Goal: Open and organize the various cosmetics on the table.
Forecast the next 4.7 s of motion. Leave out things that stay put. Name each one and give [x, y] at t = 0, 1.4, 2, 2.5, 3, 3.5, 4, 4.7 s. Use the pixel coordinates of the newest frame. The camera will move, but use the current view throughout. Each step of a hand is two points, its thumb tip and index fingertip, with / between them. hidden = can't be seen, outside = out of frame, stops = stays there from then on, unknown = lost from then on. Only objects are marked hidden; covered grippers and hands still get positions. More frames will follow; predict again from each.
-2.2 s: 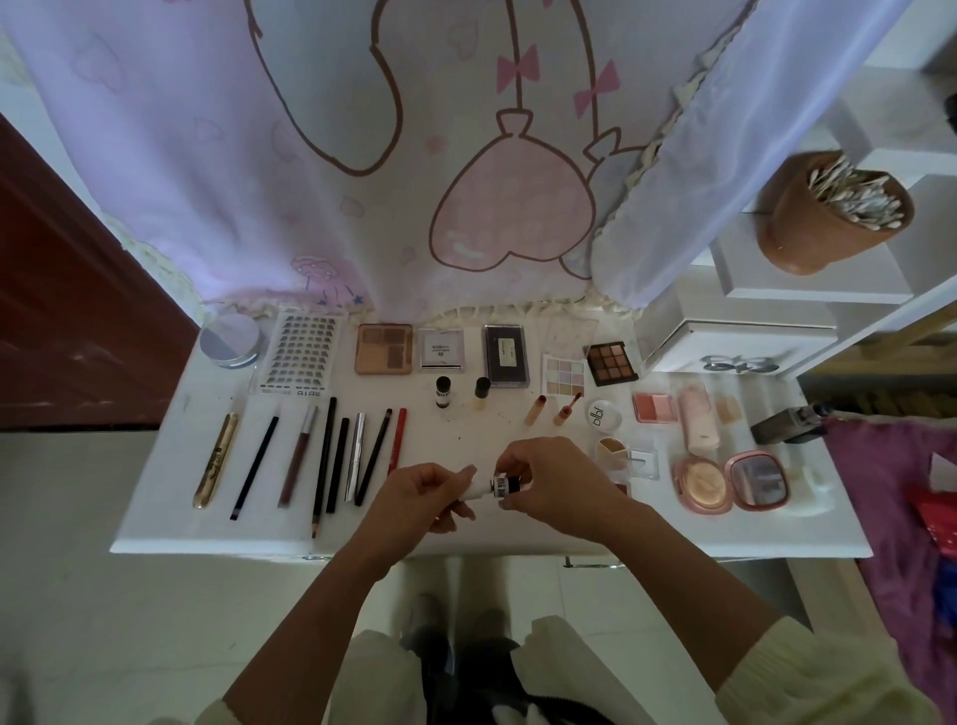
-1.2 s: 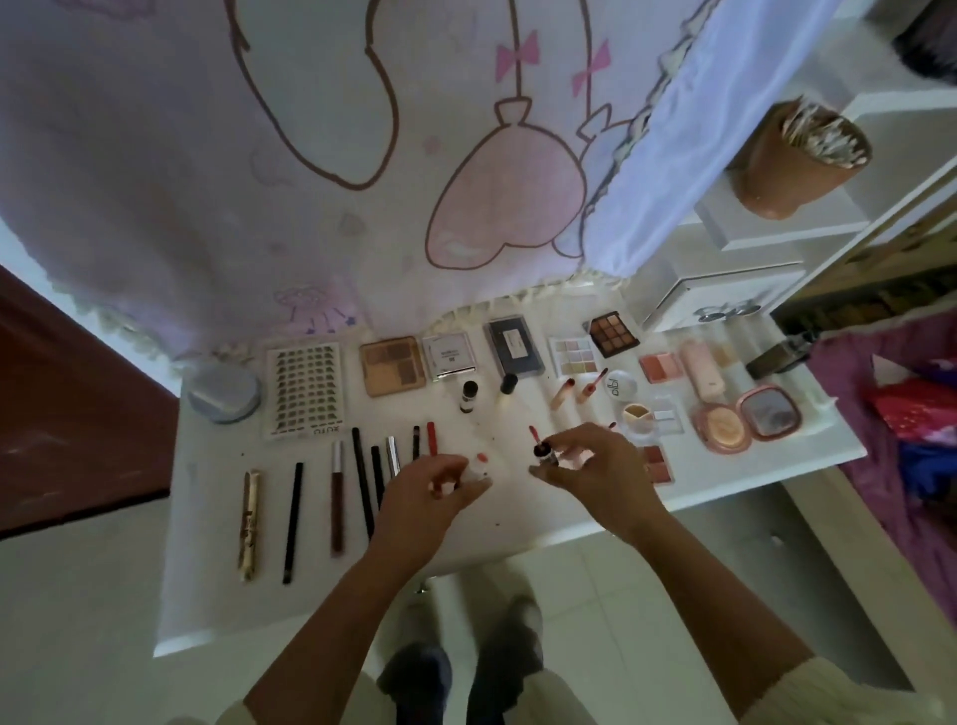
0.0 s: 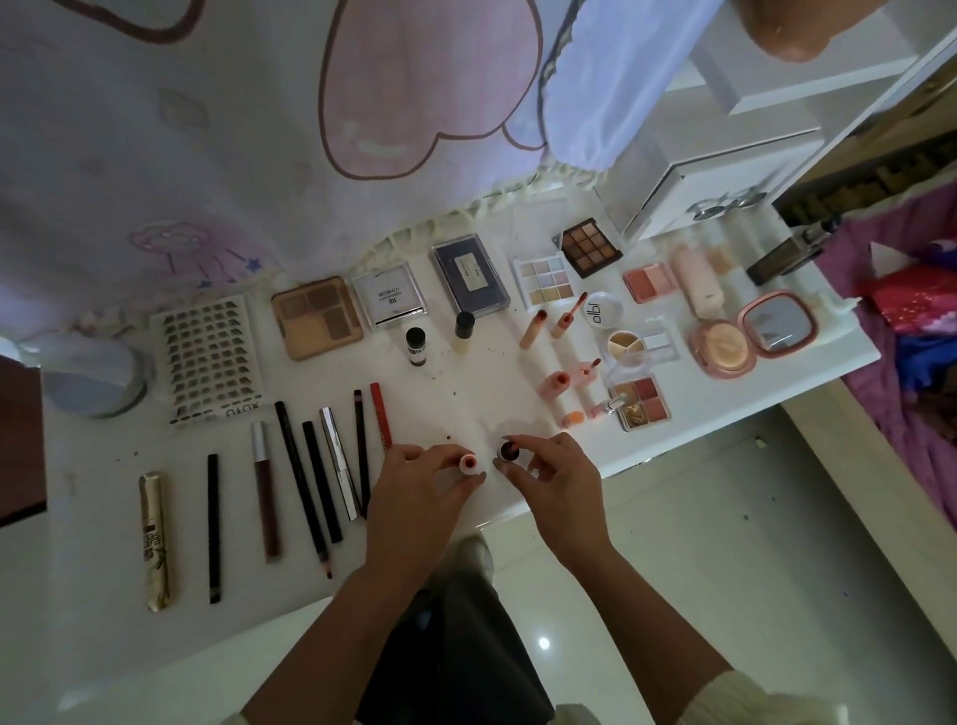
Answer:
white lip gloss tube: [417, 356] [403, 369] [427, 368] [439, 380] [444, 375] [446, 380] [444, 384] [444, 397]
black and silver lip gloss applicator cap: [416, 338] [418, 341] [439, 344] [453, 367] [463, 363] [469, 369] [462, 378] [466, 392]
left hand: [482, 484]/[472, 459] [414, 349]/[421, 352] [428, 366]/[431, 350] [420, 369]/[435, 375] [425, 357]/[439, 376] [425, 357]/[436, 390] [431, 355]/[438, 394] [427, 366]/[434, 409]
right hand: [499, 461]/[506, 437] [408, 331]/[419, 336] [428, 316]/[436, 335] [449, 339]/[452, 362] [465, 345]/[462, 354] [467, 338]/[473, 364] [457, 352]/[461, 373] [458, 359]/[468, 388]

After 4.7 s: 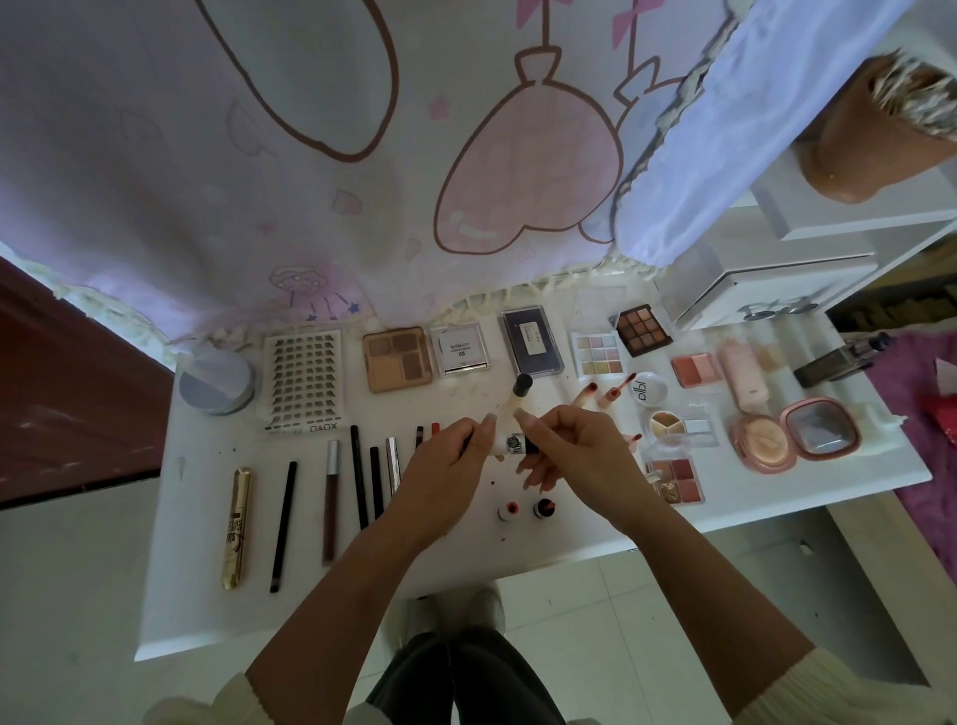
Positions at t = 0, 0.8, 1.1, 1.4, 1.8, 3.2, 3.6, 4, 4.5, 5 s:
white lip gloss tube: [498, 445] [493, 444] [495, 445] [492, 439] [484, 412] [492, 448] [497, 453] stops
black and silver lip gloss applicator cap: [520, 444] [514, 443] [526, 439] [541, 432] [572, 409] [530, 447] [535, 456] stops
beige concealer tube: [513, 402] [513, 402] [513, 402] [513, 402] [513, 402] [513, 402] [513, 402] [513, 402] [513, 402] [493, 396]
left hand: [491, 416]/[490, 454] [483, 418]/[486, 448] [482, 415]/[493, 445] [480, 407]/[495, 437] [471, 408]/[492, 420] [503, 451]/[494, 436] [502, 451]/[497, 442] [501, 450]/[497, 439] [459, 441]/[472, 411] [499, 398]/[499, 378]
right hand: [519, 415]/[522, 442] [508, 432]/[513, 438] [516, 455]/[520, 438] [531, 443]/[535, 430] [579, 411]/[565, 406] [523, 447]/[528, 435] [529, 450]/[534, 440] [527, 453]/[536, 436] [526, 412]/[539, 390] [513, 372]/[517, 372]

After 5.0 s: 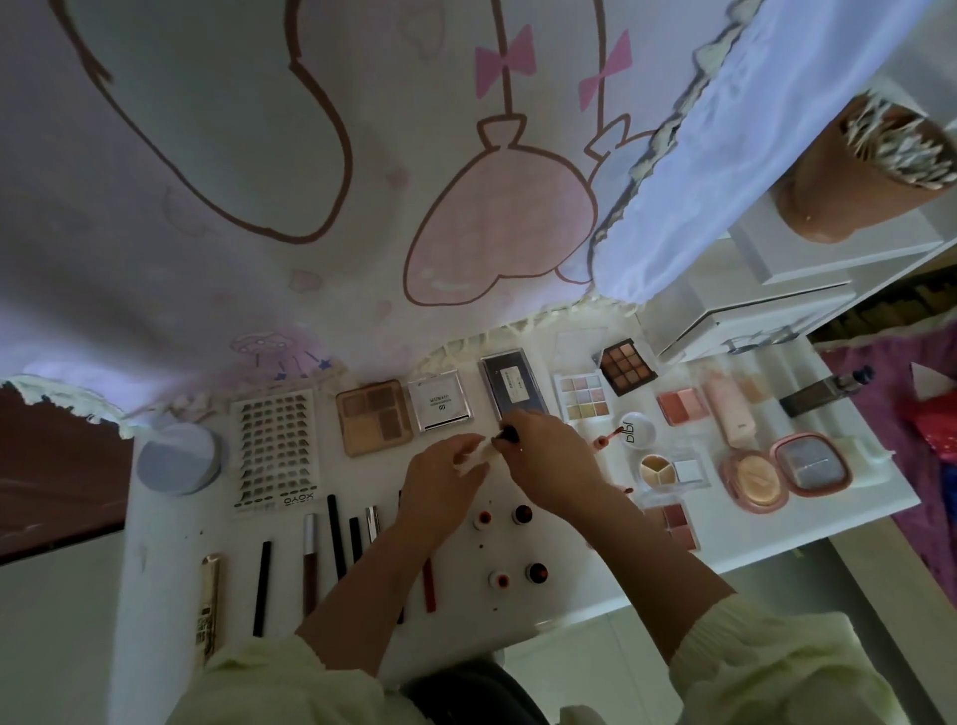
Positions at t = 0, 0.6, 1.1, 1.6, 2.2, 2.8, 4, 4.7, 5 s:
beige concealer tube: [477, 454] [481, 465] [486, 470] [488, 471] [495, 473] [488, 472] [485, 481] [454, 448] [454, 449]
black concealer applicator cap: [507, 435] [514, 456] [519, 464] [522, 470] [525, 471] [524, 464] [535, 449] [538, 419] [517, 419]
left hand: [484, 458]/[482, 434] [495, 467]/[494, 452] [487, 466]/[498, 483] [486, 465]/[497, 480] [478, 464]/[497, 476] [465, 449]/[477, 482] [502, 493]/[496, 483] [470, 456]/[465, 436] [474, 454]/[462, 429]
right hand: [496, 432]/[501, 429] [513, 429]/[508, 454] [521, 445]/[512, 453] [518, 442]/[516, 461] [514, 442]/[526, 469] [520, 457]/[520, 453] [542, 463]/[524, 444] [523, 430]/[528, 404] [501, 432]/[508, 416]

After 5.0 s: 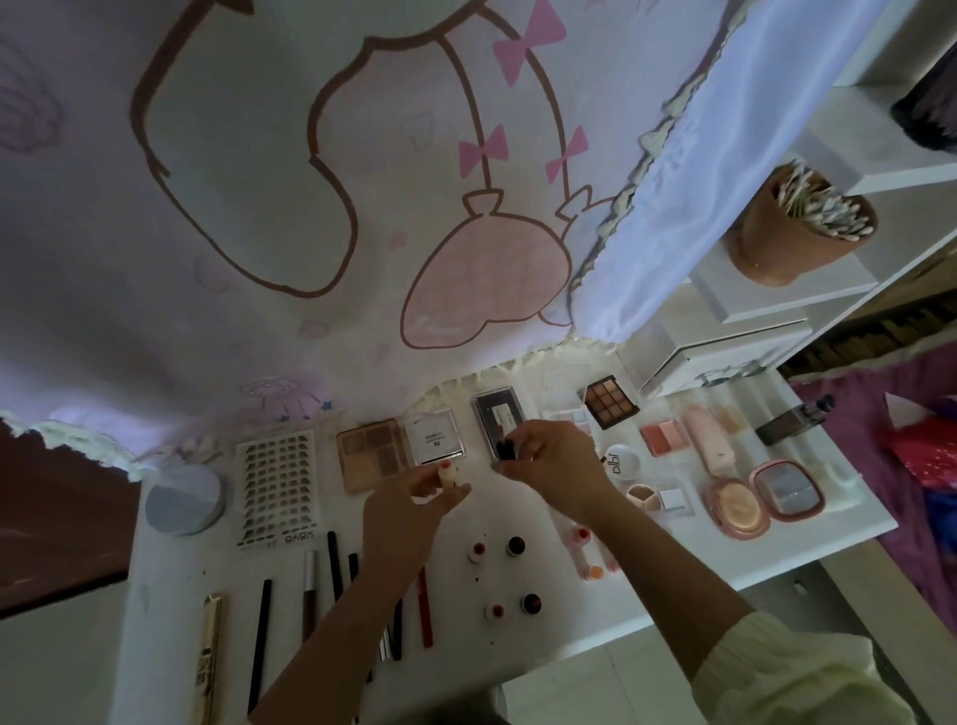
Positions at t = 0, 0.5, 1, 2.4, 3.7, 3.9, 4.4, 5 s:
beige concealer tube: [449, 478] [458, 489] [464, 495] stops
black concealer applicator cap: [505, 448] [498, 487] [498, 491] hidden [496, 491] stops
left hand: [467, 483]/[455, 460] [473, 490]/[466, 478] [475, 497]/[466, 483] [604, 389]/[612, 378] [497, 402]/[508, 410] [498, 403]/[503, 412] [495, 410]/[485, 421] [486, 403]/[492, 385]
right hand: [492, 462]/[498, 446] [489, 487]/[494, 481] [495, 485]/[499, 483] [647, 386]/[663, 391] [533, 414]/[545, 411] [533, 417]/[530, 427] [536, 414]/[538, 416] [523, 447]/[521, 414]

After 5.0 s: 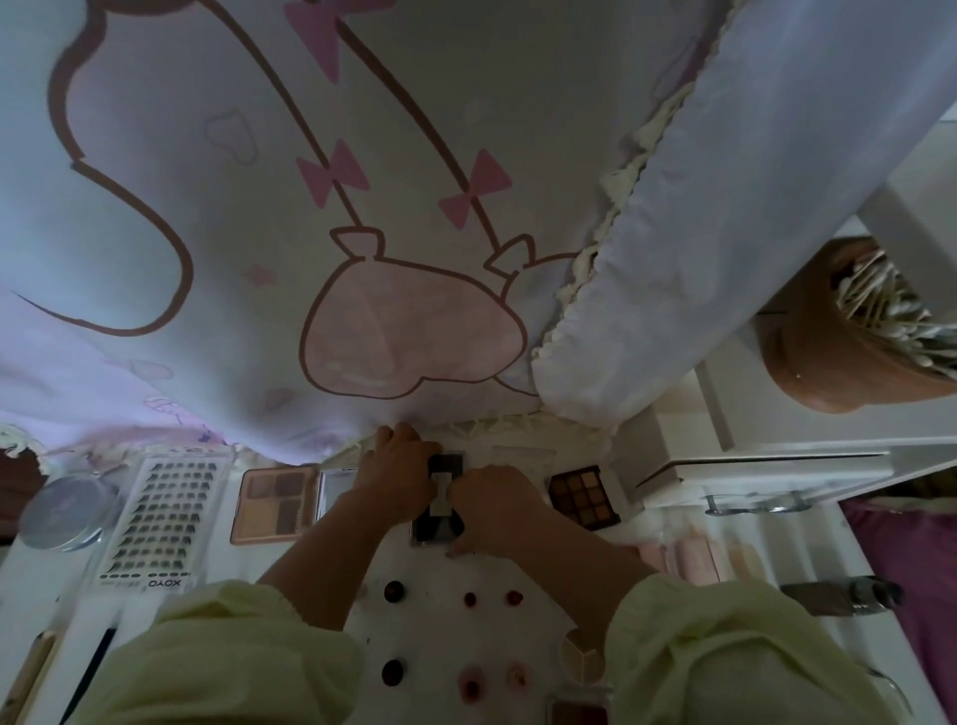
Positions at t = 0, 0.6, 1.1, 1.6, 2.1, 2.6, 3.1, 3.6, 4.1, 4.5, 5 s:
black rectangular powder compact: [438, 498] [433, 491] [432, 488] [424, 491] [428, 500] [382, 614] [339, 650] [340, 622] [355, 620] [396, 629] [388, 568]
left hand: [422, 472]/[441, 447] [415, 464]/[430, 438] [414, 452]/[420, 448] [415, 445]/[417, 440] [351, 457]/[385, 424] [364, 578]/[404, 533] [366, 634]/[399, 579] [356, 606]/[403, 549] [377, 588]/[423, 544] [375, 593]/[424, 535] [322, 486]/[392, 477]
right hand: [444, 543]/[460, 494] [442, 513]/[458, 495] [435, 526]/[459, 498] [432, 525]/[458, 491] [453, 509]/[461, 499] [420, 644]/[429, 603] [394, 682]/[392, 647] [396, 662]/[413, 663] [416, 640]/[426, 687] [429, 612]/[429, 612] [449, 447]/[466, 504]

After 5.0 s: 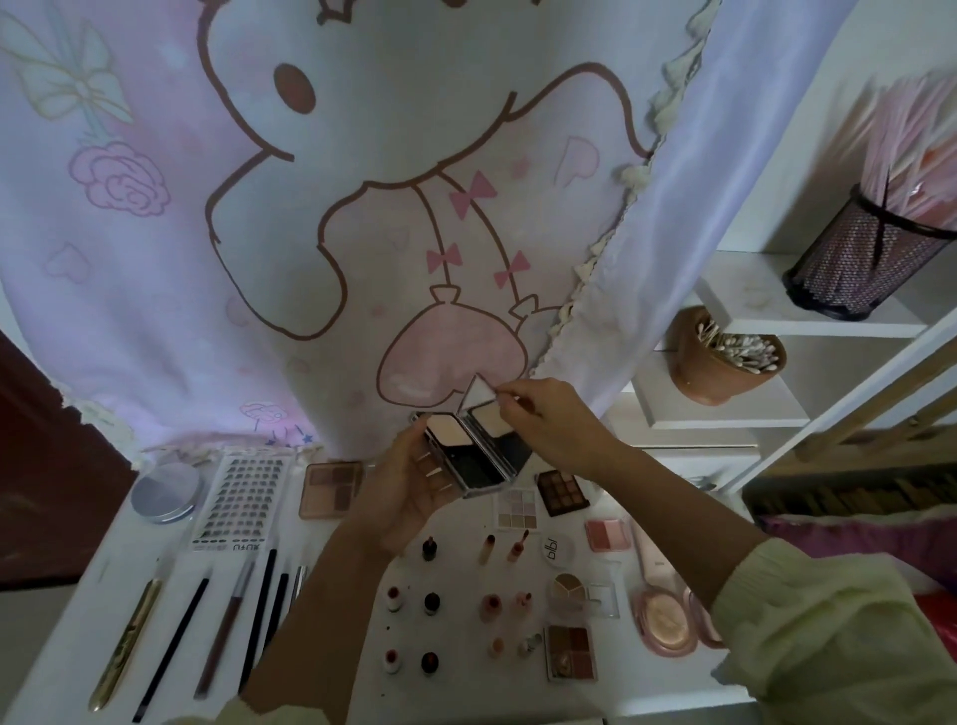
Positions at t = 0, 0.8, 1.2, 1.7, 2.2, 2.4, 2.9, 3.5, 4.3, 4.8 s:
black rectangular powder compact: [476, 447] [455, 442] [460, 466] [460, 477] [457, 477] [449, 461] stops
silver square compact: [389, 481] [389, 481] [389, 481] [389, 481] [389, 481] [399, 476] [386, 480] [380, 448] [356, 439] [348, 455]
left hand: [428, 417]/[459, 423] [424, 420]/[432, 441] [445, 445]/[443, 461] [448, 448]/[436, 468] [383, 459]/[392, 445] [390, 496]/[385, 467] [382, 502]/[392, 455] [370, 459]/[372, 454] [344, 425]/[370, 445] [350, 426]/[368, 445]
right hand: [500, 395]/[510, 427] [494, 431]/[502, 446] [493, 466]/[499, 468] [485, 475]/[502, 476] [451, 459]/[460, 459] [413, 495]/[422, 461] [391, 505]/[400, 453] [394, 457]/[398, 441] [362, 431]/[370, 418] [344, 404]/[359, 398]

